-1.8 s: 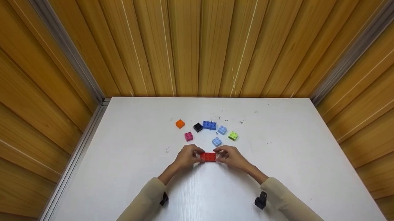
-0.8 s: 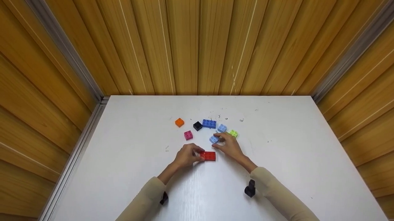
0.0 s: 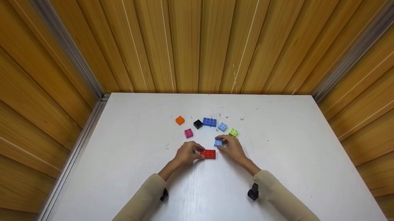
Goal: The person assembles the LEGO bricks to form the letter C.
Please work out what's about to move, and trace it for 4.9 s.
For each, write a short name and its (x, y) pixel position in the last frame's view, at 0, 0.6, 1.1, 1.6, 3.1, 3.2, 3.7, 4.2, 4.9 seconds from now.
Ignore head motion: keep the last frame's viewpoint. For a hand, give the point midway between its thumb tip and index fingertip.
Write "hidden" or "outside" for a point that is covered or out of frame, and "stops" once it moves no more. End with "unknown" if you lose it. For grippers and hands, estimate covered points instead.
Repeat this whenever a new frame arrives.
light blue square LEGO brick: (219, 143) (220, 147) (217, 152) stops
left hand: (208, 155) (208, 155) (208, 155) (207, 156) (208, 155) (208, 155) (199, 147) (191, 134) (193, 138)
right hand: (220, 145) (222, 150) (220, 155) (217, 156) stops

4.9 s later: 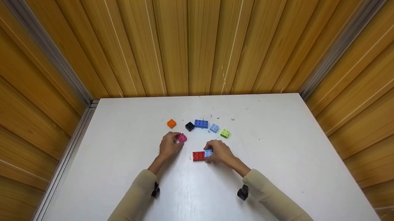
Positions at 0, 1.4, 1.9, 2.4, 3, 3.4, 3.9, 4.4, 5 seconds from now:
pink square LEGO brick: (182, 138) (190, 153) stops
left hand: (185, 141) (195, 154) (196, 156) (195, 157) (196, 156) (197, 156) (198, 157) (192, 150) (174, 128)

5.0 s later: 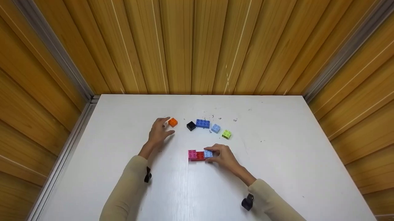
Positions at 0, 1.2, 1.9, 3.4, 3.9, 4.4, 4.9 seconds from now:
orange square LEGO brick: (173, 122) (172, 132) (176, 137) (188, 150) stops
left hand: (175, 126) (177, 135) (180, 139) (193, 152) stops

